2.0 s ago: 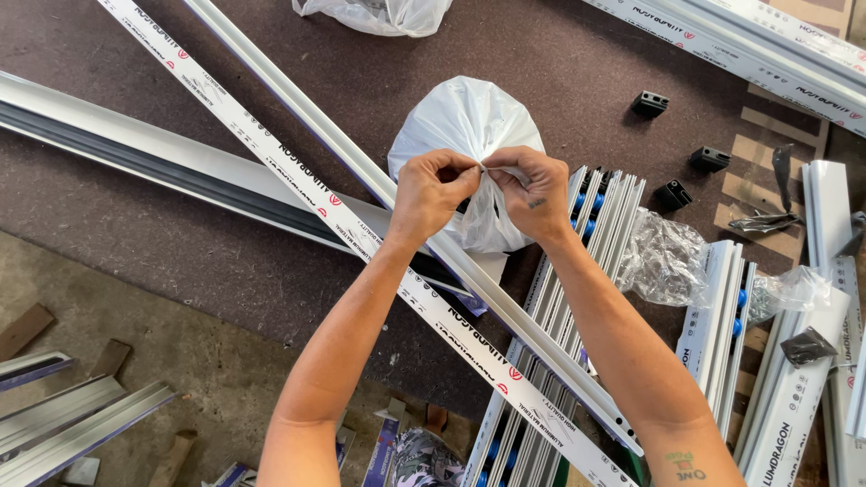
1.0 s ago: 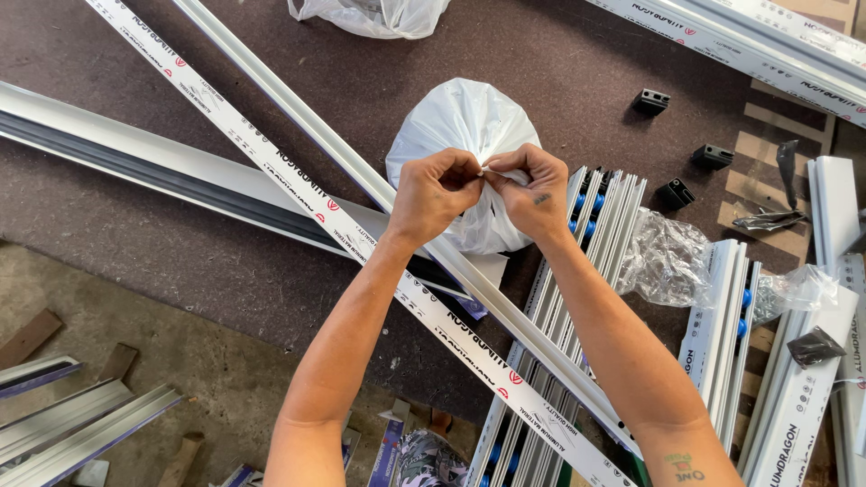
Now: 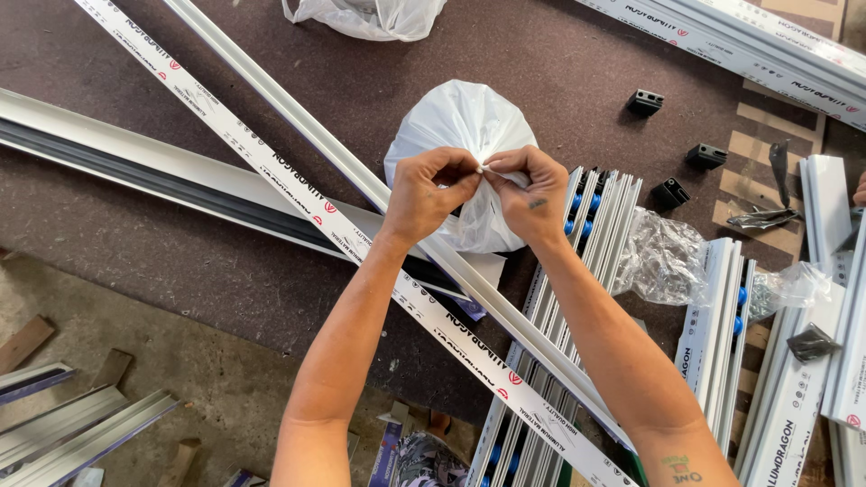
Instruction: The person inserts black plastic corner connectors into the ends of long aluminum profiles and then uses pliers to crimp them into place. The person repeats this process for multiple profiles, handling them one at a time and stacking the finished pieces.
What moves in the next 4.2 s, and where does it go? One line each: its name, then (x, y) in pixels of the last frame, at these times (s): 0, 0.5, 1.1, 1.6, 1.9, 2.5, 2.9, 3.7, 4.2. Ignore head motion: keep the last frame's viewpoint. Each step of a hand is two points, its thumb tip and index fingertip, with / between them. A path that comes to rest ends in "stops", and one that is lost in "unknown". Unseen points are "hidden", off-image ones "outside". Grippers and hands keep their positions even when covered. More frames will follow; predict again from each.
left hand: (478, 176)/(479, 167) (482, 176)/(479, 169) (476, 183)/(480, 168) (475, 187)/(478, 175) (473, 181)/(468, 163) (468, 171)/(449, 163) stops

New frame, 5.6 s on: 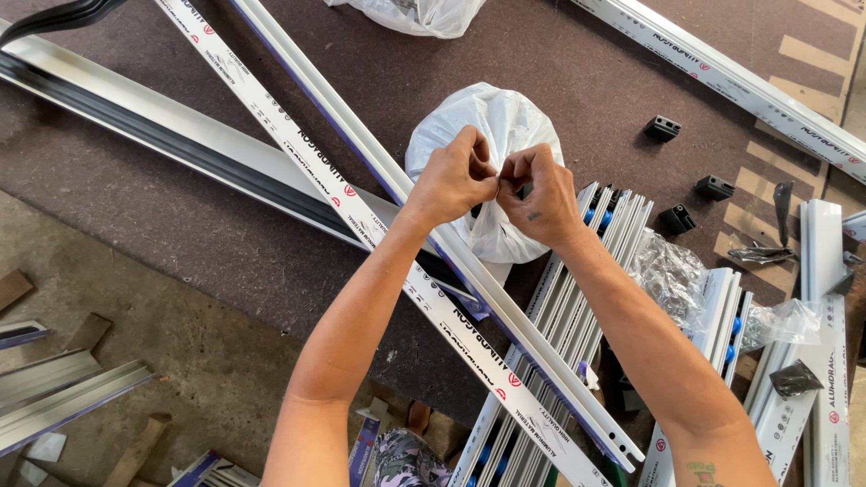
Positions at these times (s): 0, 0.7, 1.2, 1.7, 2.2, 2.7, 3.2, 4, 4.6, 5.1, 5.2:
white plastic bag of black connectors: (487, 162) (480, 166) (480, 168) (485, 164) (482, 159) (483, 159) (483, 162) (482, 158) (499, 166) (497, 184) (491, 185)
left hand: (495, 181)/(483, 158) (494, 177)/(478, 156) (494, 181)/(486, 156) (498, 170)/(484, 143) (484, 162)/(472, 140) (491, 167)/(486, 144) (494, 167)/(489, 149) (496, 163)/(477, 135) (462, 124)/(445, 105) (434, 154)/(435, 107) (432, 134)/(432, 118)
right hand: (498, 182)/(523, 167) (495, 186)/(519, 169) (502, 176)/(527, 163) (506, 168)/(526, 159) (503, 168)/(523, 157) (503, 170)/(521, 160) (504, 168)/(524, 159) (507, 170)/(529, 159) (500, 232)/(500, 217) (529, 319)/(524, 307) (525, 311)/(541, 313)

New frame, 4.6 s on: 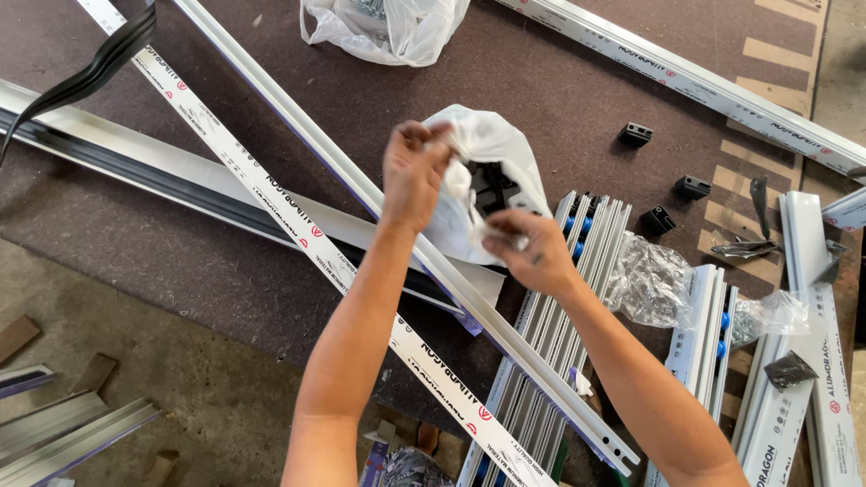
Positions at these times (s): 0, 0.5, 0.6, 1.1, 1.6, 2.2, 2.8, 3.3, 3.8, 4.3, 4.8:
white plastic bag of black connectors: (480, 183) (481, 200) (476, 200) (488, 198) (465, 200) (469, 194) (463, 186) (479, 197) (490, 197) stops
left hand: (441, 145)/(425, 128) (418, 174)/(415, 131) (416, 156)/(414, 141) (439, 157)/(441, 143) (428, 197)/(431, 154) (426, 188)/(436, 159) (400, 165)/(412, 125) (461, 201)/(460, 158) (471, 203)/(475, 182) (475, 213)/(486, 187) (479, 167)/(474, 187)
right hand: (487, 246)/(486, 231) (520, 329)/(515, 318) (515, 322)/(531, 322) (483, 205)/(477, 192) (486, 205)/(491, 177) (494, 251)/(501, 217) (476, 196)/(466, 172) (501, 224)/(503, 163) (517, 217)/(517, 188) (523, 206)/(516, 174) (496, 191)/(493, 168)

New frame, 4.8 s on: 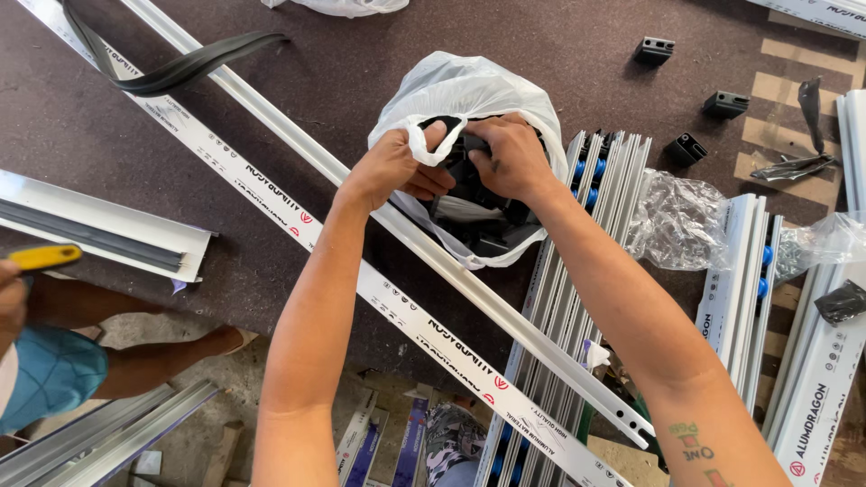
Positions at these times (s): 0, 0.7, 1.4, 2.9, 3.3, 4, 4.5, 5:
white plastic bag of black connectors: (468, 157) (464, 157) (457, 150) (447, 188) stops
long aluminum profile with printed white film: (325, 245) (325, 245) (325, 245) (325, 245) (325, 245) (378, 280) (381, 260) (389, 264)
black plastic corner connector: hidden hidden hidden (483, 201) (573, 274) outside outside (599, 472)
left hand: (445, 133)/(448, 155) (435, 140)/(427, 108) (450, 161)/(445, 151) (479, 186)/(494, 183) (563, 252)/(570, 255) (554, 473)/(579, 435) (561, 468)/(578, 434) (556, 462)/(578, 431)
right hand: (476, 155)/(469, 129) (496, 212)/(495, 168) (495, 256)/(483, 232) (506, 248)/(509, 207) (575, 294)/(591, 264) outside/(625, 484) outside/(617, 477) (591, 484)/(602, 474)

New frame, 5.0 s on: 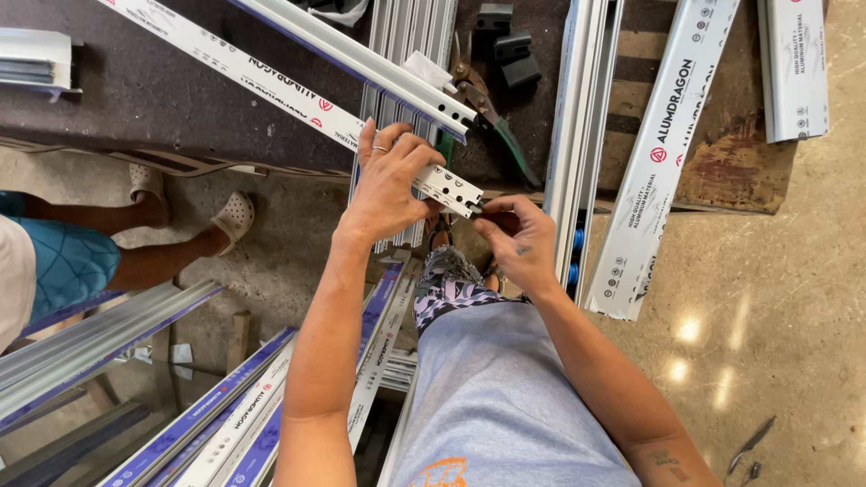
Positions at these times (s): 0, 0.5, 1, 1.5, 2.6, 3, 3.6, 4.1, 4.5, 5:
long aluminum profile with printed white film: (277, 85) (275, 85) (273, 88) (268, 86) (267, 76) (265, 79) (271, 87) (273, 85) (257, 84) (245, 86)
black plastic corner connector: (479, 208) (475, 207) (462, 200) (457, 199) (465, 206) (470, 202) (471, 202) hidden hidden hidden
right hand: (474, 222)/(482, 210) (477, 223)/(479, 208) (473, 203)/(465, 199) (468, 204)/(463, 203) (476, 207)/(462, 213) (484, 213)/(490, 195) (491, 206)/(502, 169) (460, 210)/(480, 191) (467, 207)/(481, 194) (472, 229)/(497, 195)

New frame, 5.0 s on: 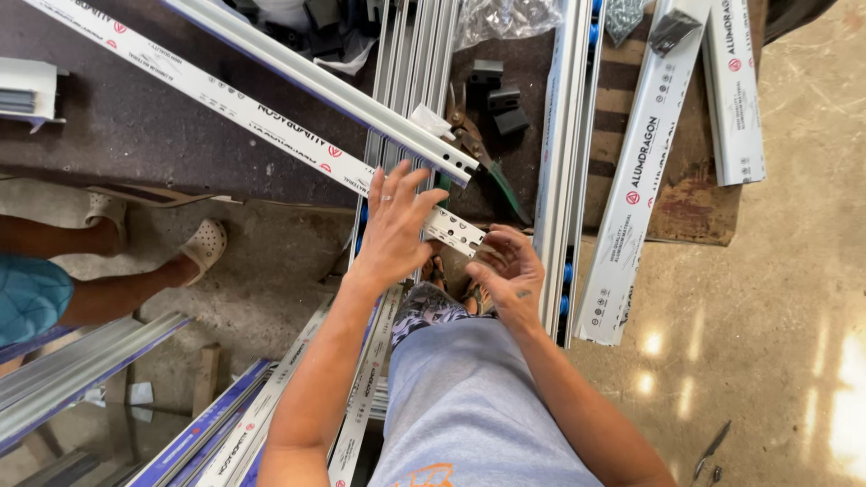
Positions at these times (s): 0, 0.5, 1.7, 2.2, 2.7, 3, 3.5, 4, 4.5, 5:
long aluminum profile with printed white film: (271, 127) (168, 117) (265, 155) (276, 158) (298, 176) (332, 241) (332, 241) (362, 236) (366, 242) (353, 249)
green-handled snips (pliers): (476, 149) (476, 149) (476, 149) (476, 149) (544, 136) (585, 197) (621, 277) (589, 300) (534, 289) (511, 284)
left hand: (435, 244)/(442, 195) (363, 193)/(345, 187) (435, 241)/(441, 229) (438, 239)/(450, 231) (436, 243)/(450, 233) (473, 303)/(497, 282) (556, 354)/(532, 303) (423, 268)/(474, 240) (431, 264)/(476, 236) (426, 270)/(477, 241)
right hand: (472, 266)/(496, 234) (485, 249)/(483, 224) (521, 270)/(512, 236) (512, 220)/(506, 173) (585, 208)/(582, 158) (620, 275)/(624, 228) (626, 382)/(576, 308) (649, 332)/(613, 319) (570, 329)/(558, 299) (555, 321)/(556, 296)

